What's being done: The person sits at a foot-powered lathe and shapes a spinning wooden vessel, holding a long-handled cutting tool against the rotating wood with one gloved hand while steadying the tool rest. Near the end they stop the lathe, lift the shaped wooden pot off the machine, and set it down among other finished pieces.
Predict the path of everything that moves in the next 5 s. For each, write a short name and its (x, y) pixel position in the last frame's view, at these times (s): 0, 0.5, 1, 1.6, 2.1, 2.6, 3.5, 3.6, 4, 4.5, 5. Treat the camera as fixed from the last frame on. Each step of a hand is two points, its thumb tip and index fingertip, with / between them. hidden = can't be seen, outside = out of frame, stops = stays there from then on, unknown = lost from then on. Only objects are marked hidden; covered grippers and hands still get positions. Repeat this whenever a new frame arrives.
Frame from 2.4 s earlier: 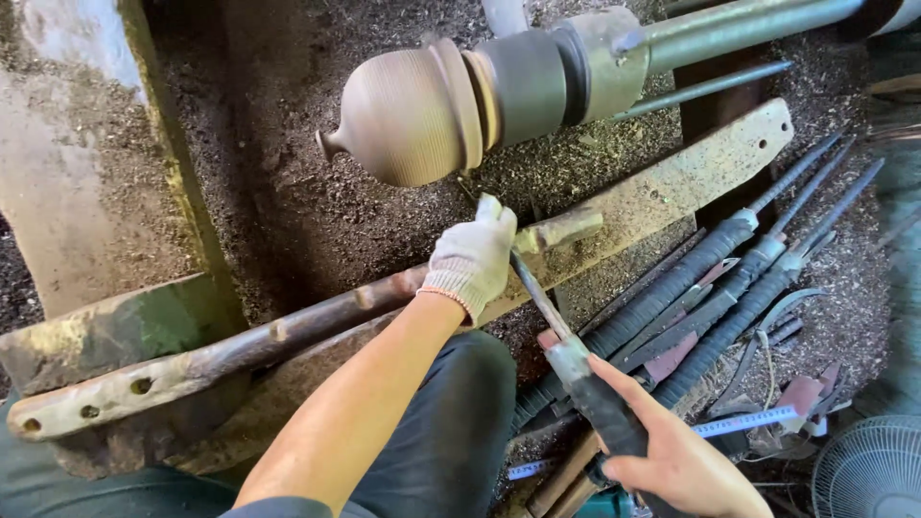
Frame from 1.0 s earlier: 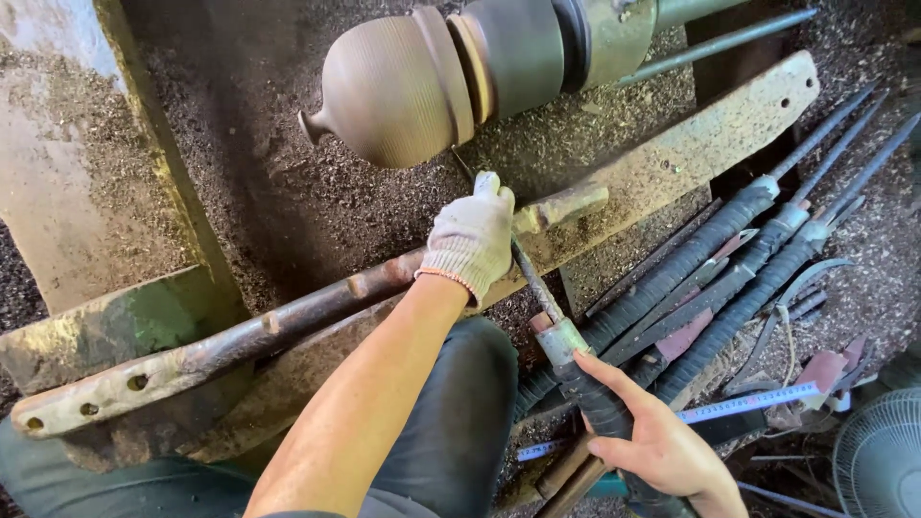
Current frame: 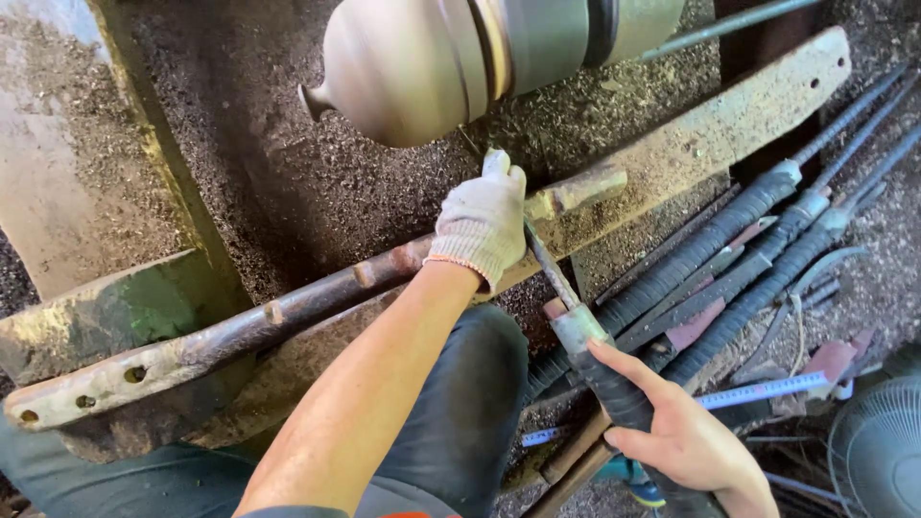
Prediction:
long turning chisel with black wrapped handle: (573, 312) (568, 317) (565, 313) (567, 307) (558, 316) (558, 332) (557, 321) (557, 319) (556, 312) (561, 291) (539, 303)
left hand: (500, 232)/(510, 191) (504, 224)/(516, 187) (502, 222)/(517, 182) (504, 224)/(509, 193) (504, 229)/(513, 193) (499, 210)/(521, 152) (429, 129)/(399, 13) (476, 210)/(514, 123) (474, 218)/(497, 184) (461, 227)/(455, 207) (449, 231)/(446, 210)
right hand: (610, 439)/(588, 345) (595, 448)/(588, 357) (596, 442)/(587, 354) (604, 438)/(588, 350) (580, 444)/(575, 359) (580, 447)/(589, 356) unknown

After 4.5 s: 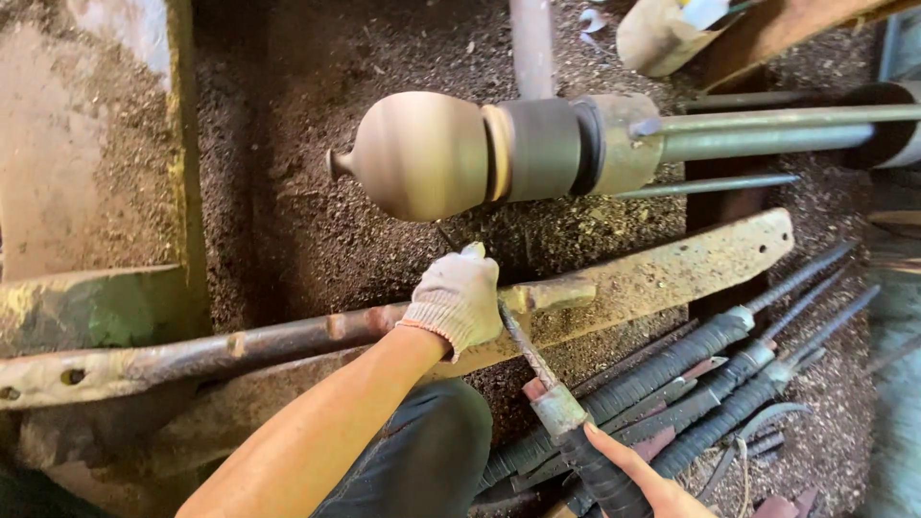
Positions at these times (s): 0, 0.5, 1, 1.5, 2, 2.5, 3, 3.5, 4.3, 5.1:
long turning chisel with black wrapped handle: (553, 391) (530, 397) (523, 402) (515, 404) (534, 390) (573, 373) (565, 371) (540, 383) (528, 399) (513, 393)
left hand: (484, 311)/(481, 292) (471, 311)/(471, 292) (475, 309)/(480, 289) (475, 317)/(477, 289) (483, 307)/(483, 282) (497, 299)/(486, 284) (497, 298)/(488, 281) (492, 300)/(487, 280) (487, 308)/(487, 280) (474, 310)/(482, 278)
right hand: (608, 515)/(588, 436) outside/(563, 459) outside/(546, 468) outside/(538, 473) outside/(562, 454) (634, 434)/(621, 443) (628, 503)/(608, 438) outside/(571, 459) outside/(550, 479) outside/(529, 471)

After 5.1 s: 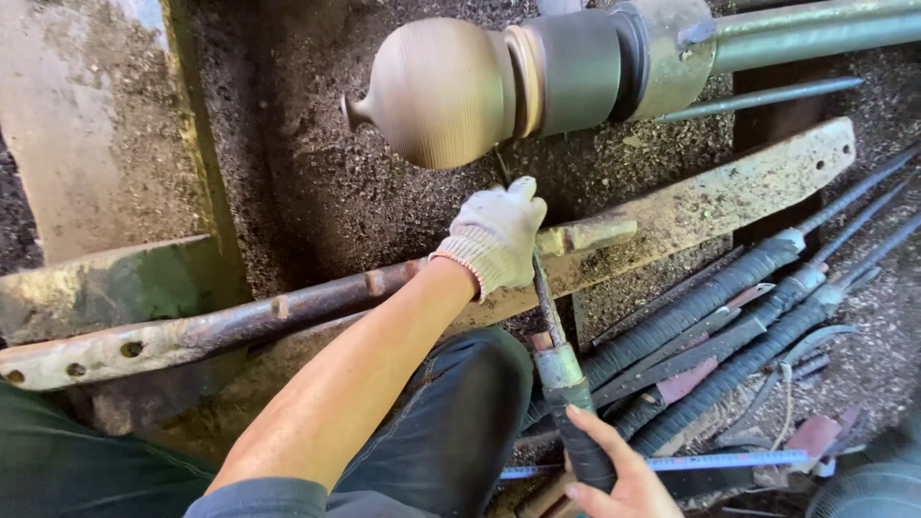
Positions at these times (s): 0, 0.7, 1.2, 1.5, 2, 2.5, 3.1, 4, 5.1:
long turning chisel with black wrapped handle: (557, 350) (572, 348) (561, 350) (579, 342) (568, 346) (554, 350) (580, 339) (568, 351) (621, 320)
left hand: (515, 270)/(521, 233) (523, 265)/(517, 239) (516, 266)/(514, 238) (521, 261)/(513, 238) (519, 265)/(514, 238) (516, 269)/(512, 237) (521, 259)/(513, 237) (528, 263)/(523, 233) (548, 243)/(539, 226)
right hand: (570, 495)/(572, 419) (597, 490)/(589, 415) (580, 494)/(576, 420) (619, 491)/(599, 407) (593, 498)/(584, 412) (566, 496)/(565, 421) (621, 481)/(602, 403) (585, 497)/(583, 426) (692, 423)/(666, 388)

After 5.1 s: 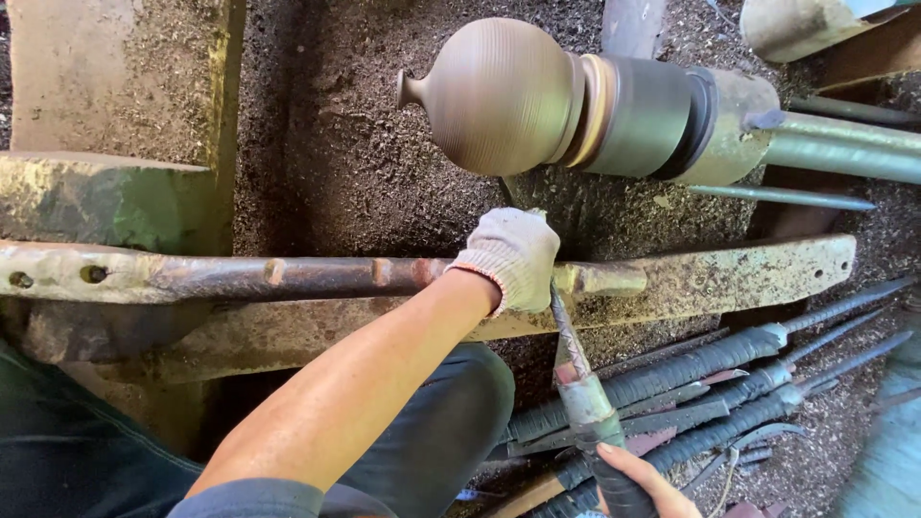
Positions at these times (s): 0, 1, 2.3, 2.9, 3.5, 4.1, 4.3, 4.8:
long turning chisel with black wrapped handle: (581, 380) (541, 396) (523, 408) (503, 400) (528, 395) (530, 400) (526, 398) (517, 395)
left hand: (535, 291)/(530, 272) (525, 304)/(524, 270) (493, 291)/(504, 261) (492, 284)/(503, 255) (506, 289)/(515, 256) stops
right hand: (621, 495)/(605, 454) outside/(540, 474) outside/(539, 470) (509, 490)/(491, 484) outside/(527, 469) outside/(528, 477) outside/(525, 475) outside/(511, 466)

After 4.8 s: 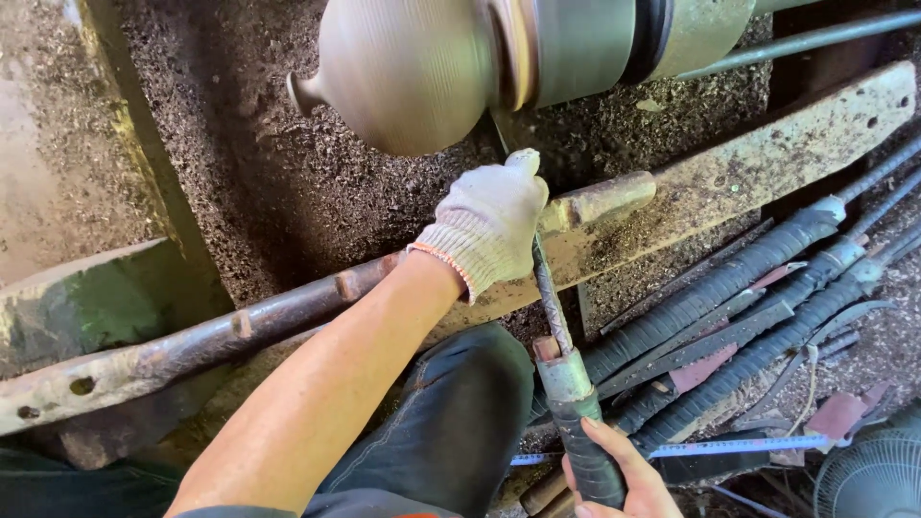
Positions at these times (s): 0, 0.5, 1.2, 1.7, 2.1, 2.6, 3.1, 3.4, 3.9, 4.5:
long turning chisel with black wrapped handle: (563, 357) (569, 351) (561, 354) (560, 350) (551, 351) (541, 349) (554, 349) stops
right hand: (579, 506)/(586, 422) (595, 509)/(590, 417) (576, 510)/(580, 426) (576, 511)/(569, 423) (561, 507)/(556, 425) (544, 504)/(543, 423) (563, 506)/(558, 423) (563, 506)/(559, 426) (548, 497)/(545, 419) (557, 499)/(555, 421)

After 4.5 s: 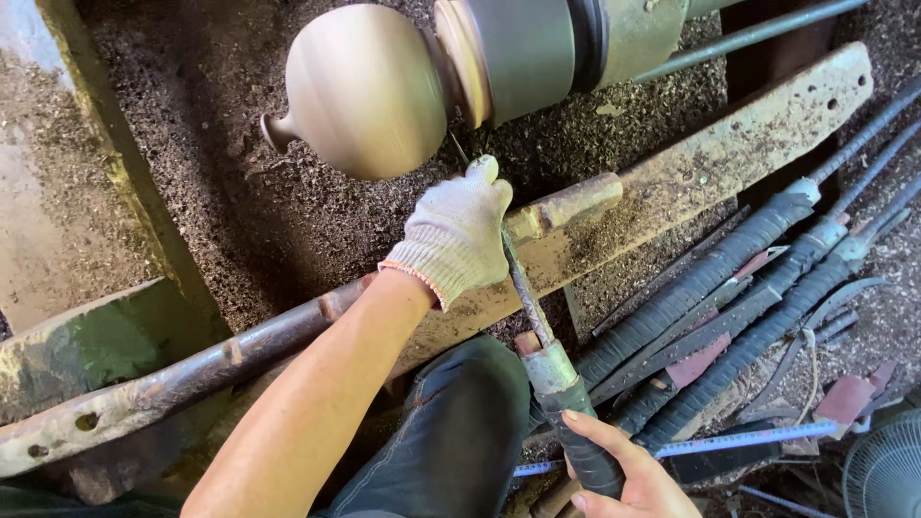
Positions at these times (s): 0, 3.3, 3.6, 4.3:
long turning chisel with black wrapped handle: (545, 350) hidden (518, 383) (507, 362)
long tool rest bar with holes: (282, 332) (248, 330) (287, 323) (287, 323)
left hand: (487, 258)/(490, 218) (380, 276)/(410, 235) (449, 281)/(473, 226) (463, 286)/(461, 264)

